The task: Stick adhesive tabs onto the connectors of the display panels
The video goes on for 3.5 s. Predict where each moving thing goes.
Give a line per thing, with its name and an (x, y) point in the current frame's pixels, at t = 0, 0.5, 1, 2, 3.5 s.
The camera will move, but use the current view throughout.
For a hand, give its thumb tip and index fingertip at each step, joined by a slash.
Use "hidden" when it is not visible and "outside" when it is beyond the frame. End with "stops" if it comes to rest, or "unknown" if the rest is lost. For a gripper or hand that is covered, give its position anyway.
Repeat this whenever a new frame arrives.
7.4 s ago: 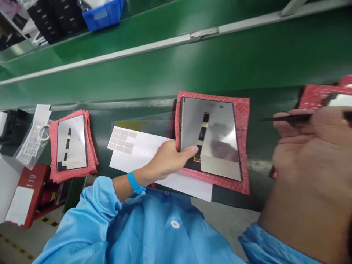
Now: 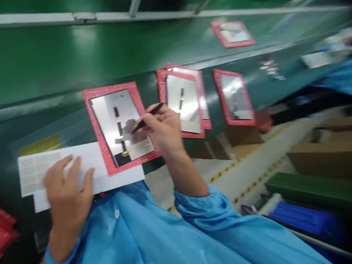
black tweezers: (147, 119) (145, 129) (144, 131) (140, 132) (155, 130)
grey adhesive tab: (123, 138) (132, 152) (136, 158) (135, 157) (132, 155)
left hand: (90, 171)/(85, 155) (128, 165)/(122, 153) (130, 165)/(124, 153) (131, 164)/(129, 159) (132, 174)/(123, 154)
right hand: (144, 114)/(152, 114) (135, 131)/(146, 128) (131, 133)/(141, 132) (125, 132)/(139, 133) (147, 125)/(154, 125)

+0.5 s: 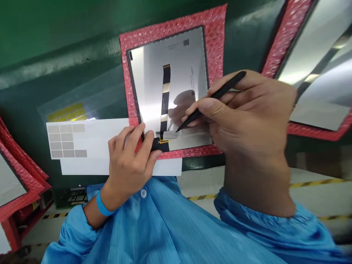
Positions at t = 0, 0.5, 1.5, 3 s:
black tweezers: (211, 101) (202, 105) (195, 106) (223, 105)
grey adhesive tab: (167, 135) (169, 142) (169, 142) (164, 137)
left hand: (157, 150)/(152, 133) (160, 151)/(154, 134) (162, 151)/(159, 143) (159, 160)/(151, 135)
right hand: (190, 105)/(209, 100) (174, 107)/(194, 106) (166, 104)/(189, 108) (209, 95)/(222, 95)

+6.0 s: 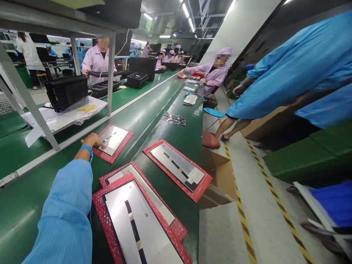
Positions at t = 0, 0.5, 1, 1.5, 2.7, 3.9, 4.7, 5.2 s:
display panel on pink bubble wrap: (112, 141) (103, 142) outside outside stops
left hand: (102, 139)/(97, 137) (100, 131)/(99, 134) outside unknown

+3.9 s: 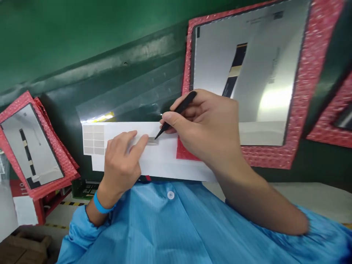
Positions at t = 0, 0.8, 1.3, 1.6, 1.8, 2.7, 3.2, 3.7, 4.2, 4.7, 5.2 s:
black tweezers: (176, 114) (115, 88) (117, 85) (113, 93) (114, 92) (151, 70) (294, 99) (298, 90) (300, 89) stops
yellow tape tab: (111, 120) (111, 120) (111, 120) (111, 120) (111, 121) (129, 114) (219, 128) stops
left hand: (131, 148)/(145, 137) (117, 128)/(103, 109) (115, 135)/(112, 121) (116, 140)/(113, 127) (117, 140)/(114, 127) (114, 138)/(105, 121) (200, 144)/(206, 131) (206, 139)/(208, 127) (207, 140)/(207, 126) (205, 141)/(209, 127) (207, 141)/(211, 127)
right hand: (163, 117)/(171, 114) (101, 96)/(114, 91) (107, 90)/(117, 88) (104, 100)/(112, 98) (103, 99)/(114, 96) (129, 75)/(156, 70) (274, 94)/(287, 98) (255, 86)/(273, 96) (262, 88)/(281, 93) (260, 86)/(285, 93) (260, 90)/(280, 93)

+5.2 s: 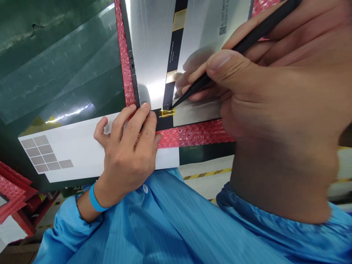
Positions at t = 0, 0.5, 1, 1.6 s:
black tweezers: (237, 53) (289, 46) (183, 89) (107, 120)
left hand: (156, 132)/(158, 116) (156, 134)/(169, 115) (113, 158)/(105, 138) (109, 155)/(97, 136)
right hand: (196, 61)/(214, 63) (238, 44)/(271, 50) unknown

